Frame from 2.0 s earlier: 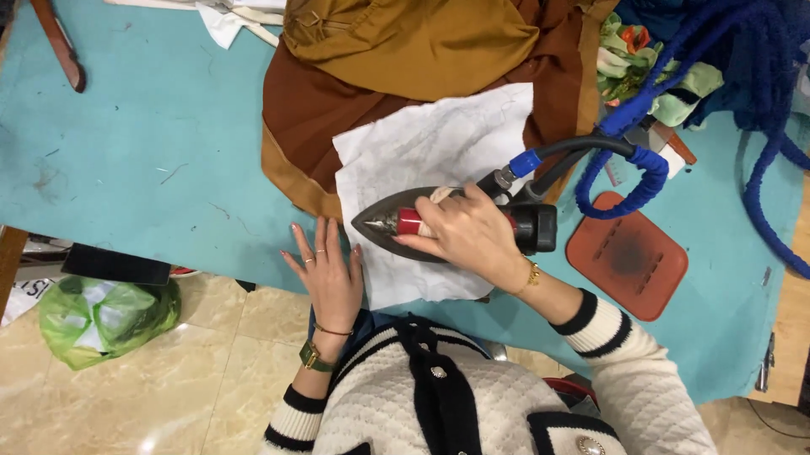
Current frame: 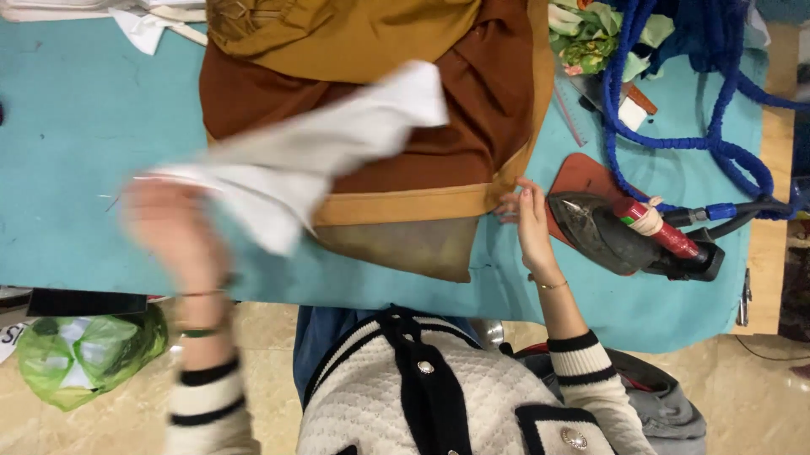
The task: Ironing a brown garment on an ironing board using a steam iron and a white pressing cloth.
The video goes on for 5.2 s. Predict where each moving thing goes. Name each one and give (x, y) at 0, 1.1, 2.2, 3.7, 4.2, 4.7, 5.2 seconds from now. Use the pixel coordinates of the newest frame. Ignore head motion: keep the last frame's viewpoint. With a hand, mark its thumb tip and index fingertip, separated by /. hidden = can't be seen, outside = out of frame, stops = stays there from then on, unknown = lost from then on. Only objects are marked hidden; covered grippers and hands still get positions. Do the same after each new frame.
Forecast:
white pressing cloth: (297, 158) (32, 114) stops
brown and mustard garment: (373, 95) (358, 75) (356, 51) outside (355, 81) (348, 103) (346, 100)
left hand: (198, 197)/(196, 193) (259, 141)/(265, 144) (308, 156)/(306, 165) (61, 60)/(54, 16) (200, 196)/(204, 201) (201, 237)/(203, 243) (191, 220)/(190, 229)
right hand: (529, 192)/(519, 182) (498, 170)/(503, 161) (609, 77)/(610, 83) outside (606, 127)/(616, 131) (567, 167)/(580, 164) (488, 196)/(480, 171)

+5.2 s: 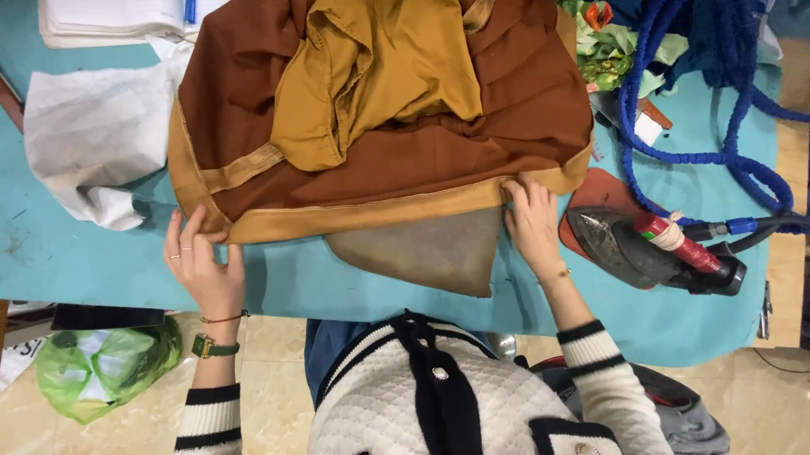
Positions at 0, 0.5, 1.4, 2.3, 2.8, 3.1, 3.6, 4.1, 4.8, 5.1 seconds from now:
white pressing cloth: (96, 136) (96, 136) (96, 136) (462, 218) (446, 224) (467, 241) (515, 195) (478, 202) (436, 205) (411, 189)
left hand: (225, 234)/(225, 243) (241, 256)/(239, 258) (234, 219)/(188, 203) (417, 250)/(414, 232) (406, 217)/(384, 209) (427, 220)/(425, 215) (421, 202)/(416, 196) (359, 233)/(347, 248) (454, 300)/(446, 260) (411, 260)/(392, 214)
right hand: (509, 210)/(503, 186) (535, 227)/(532, 219) (521, 220)/(521, 189) (556, 205)/(574, 196) (463, 207)/(468, 179) (429, 219)/(426, 170) (610, 104)/(624, 102) (697, 135)/(707, 147) (621, 235)/(645, 191) (634, 244)/(663, 228)

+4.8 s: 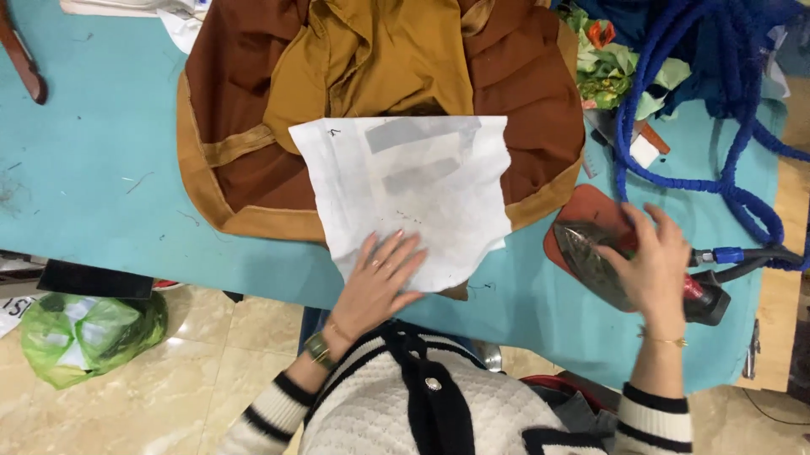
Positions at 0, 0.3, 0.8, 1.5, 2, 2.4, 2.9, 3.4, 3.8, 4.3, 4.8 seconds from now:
steam iron with red handle: (626, 265) (631, 266) (453, 246) (352, 222) (410, 237) (319, 222) (441, 226) (418, 225) (339, 218) (464, 246) (327, 254)
white pressing cloth: (411, 196) (388, 180) stops
left hand: (425, 296)/(420, 255) (386, 251)/(371, 204) (338, 250)/(313, 214) (269, 239)/(265, 222) (279, 249)/(290, 241) (284, 258)/(289, 239) (371, 256)/(353, 218) (343, 253)/(325, 225) (306, 263)/(294, 246) (316, 259)/(312, 245) (305, 278)/(308, 270)
right hand: (599, 249)/(625, 206) (614, 261)/(645, 248) (449, 253)/(462, 212) (345, 236)/(376, 212) (405, 246)/(435, 219) (299, 229)/(333, 204) (433, 232)/(465, 215) (381, 247)/(409, 217) (293, 241)/(319, 207) (455, 251)/(482, 228) (336, 224)/(364, 197)

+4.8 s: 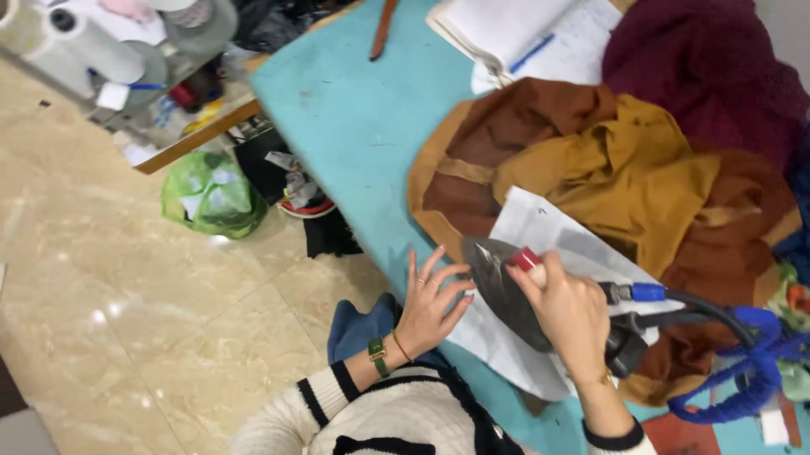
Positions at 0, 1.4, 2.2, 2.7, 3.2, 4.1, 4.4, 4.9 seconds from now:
steam iron with red handle: (538, 297) (574, 304) (637, 411) outside outside outside stops
white pressing cloth: (557, 259) (557, 259) (557, 259) (562, 279) (408, 94) (425, 101) stops
brown and mustard garment: (601, 196) (601, 196) (601, 196) (601, 196) (601, 196) (582, 217) (588, 214) (597, 213)
left hand: (469, 295)/(471, 291) (488, 287)/(486, 264) (511, 251)/(499, 230) (518, 192)/(506, 195) (410, 91)/(399, 91) (484, 224)/(486, 222) (497, 218)/(498, 217) (502, 201)/(507, 201)
right hand: (513, 275)/(549, 274) (538, 289)/(570, 294) (621, 420)/(634, 410) outside outside (654, 355)/(650, 350) (660, 349)/(657, 346) (665, 352)/(666, 349)

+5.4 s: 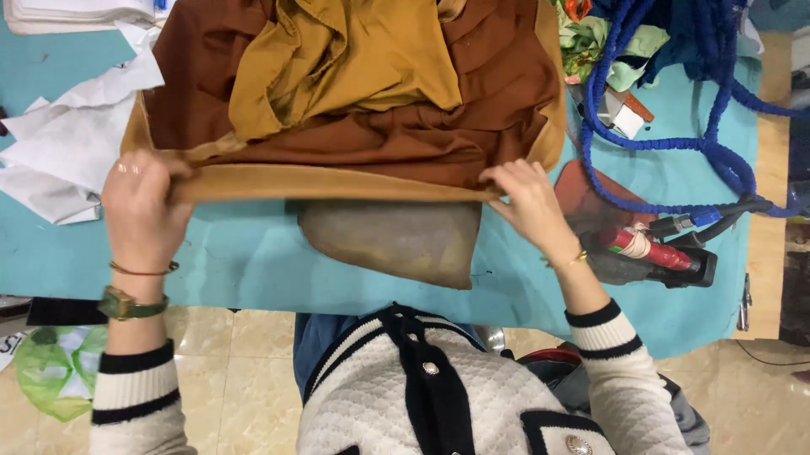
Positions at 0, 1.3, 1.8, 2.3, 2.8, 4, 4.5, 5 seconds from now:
steam iron with red handle: (635, 253) (635, 253) (635, 253) (635, 253) (635, 253) (477, 198) (507, 224) (387, 221)
brown and mustard garment: (348, 99) (347, 132) (343, 115) (365, 117) (361, 146) (336, 133) stops
left hand: (187, 180)/(189, 178) (240, 249)/(246, 227) (235, 172)/(236, 163) (242, 192)/(248, 196) (314, 249)/(314, 224) unknown
right hand: (484, 197)/(486, 177) (512, 229)/(514, 201) (541, 154)/(533, 155) (568, 181)/(558, 146) (513, 230)/(517, 195) (454, 220)/(462, 183) (469, 239)/(488, 207) (347, 241)/(369, 208)

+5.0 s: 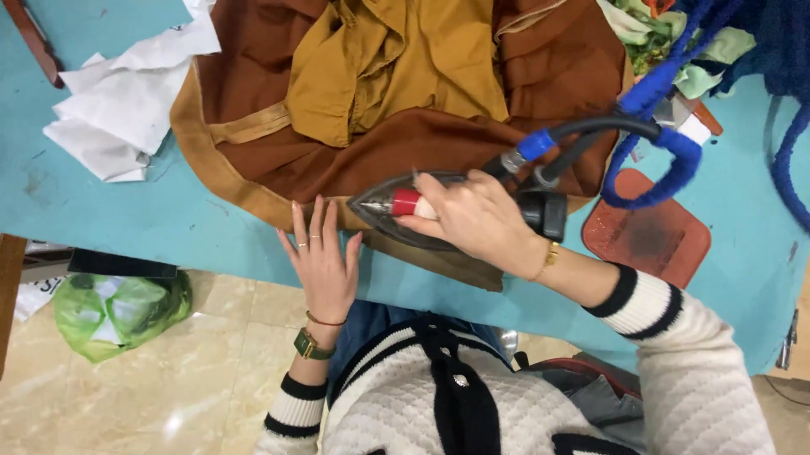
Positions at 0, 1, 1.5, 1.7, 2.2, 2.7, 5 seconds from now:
steam iron with red handle: (449, 211) (440, 220) (559, 240) (602, 248) (683, 259) (686, 244) (686, 244)
left hand: (361, 234)/(334, 204) (358, 241)/(331, 214) (402, 242)/(380, 211) (421, 244)/(405, 208) (376, 241)/(359, 211) (324, 222)/(324, 203) (350, 256)/(347, 258)
right hand: (404, 227)/(429, 195) (381, 221)/(404, 182) (505, 246)/(532, 220) (569, 251)/(591, 230) (676, 241)/(691, 243) (531, 233)/(539, 209) unknown

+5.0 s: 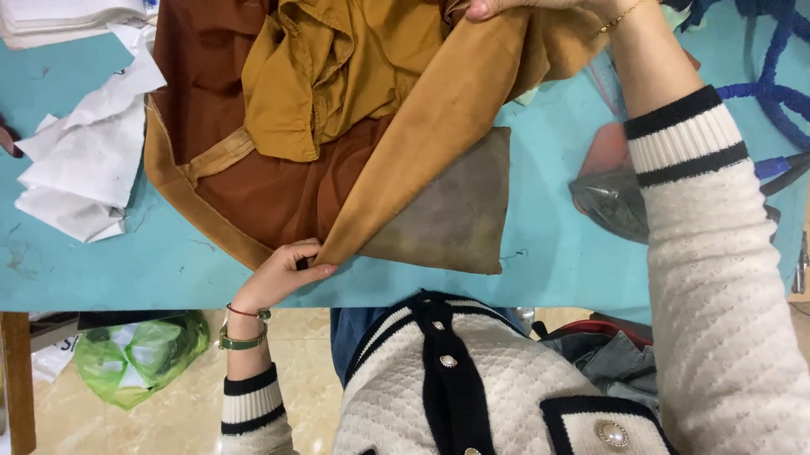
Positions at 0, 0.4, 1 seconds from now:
brown and mustard garment: (348, 120) (345, 107) (338, 77)
left hand: (337, 271)/(334, 272) (387, 174)/(361, 116) outside

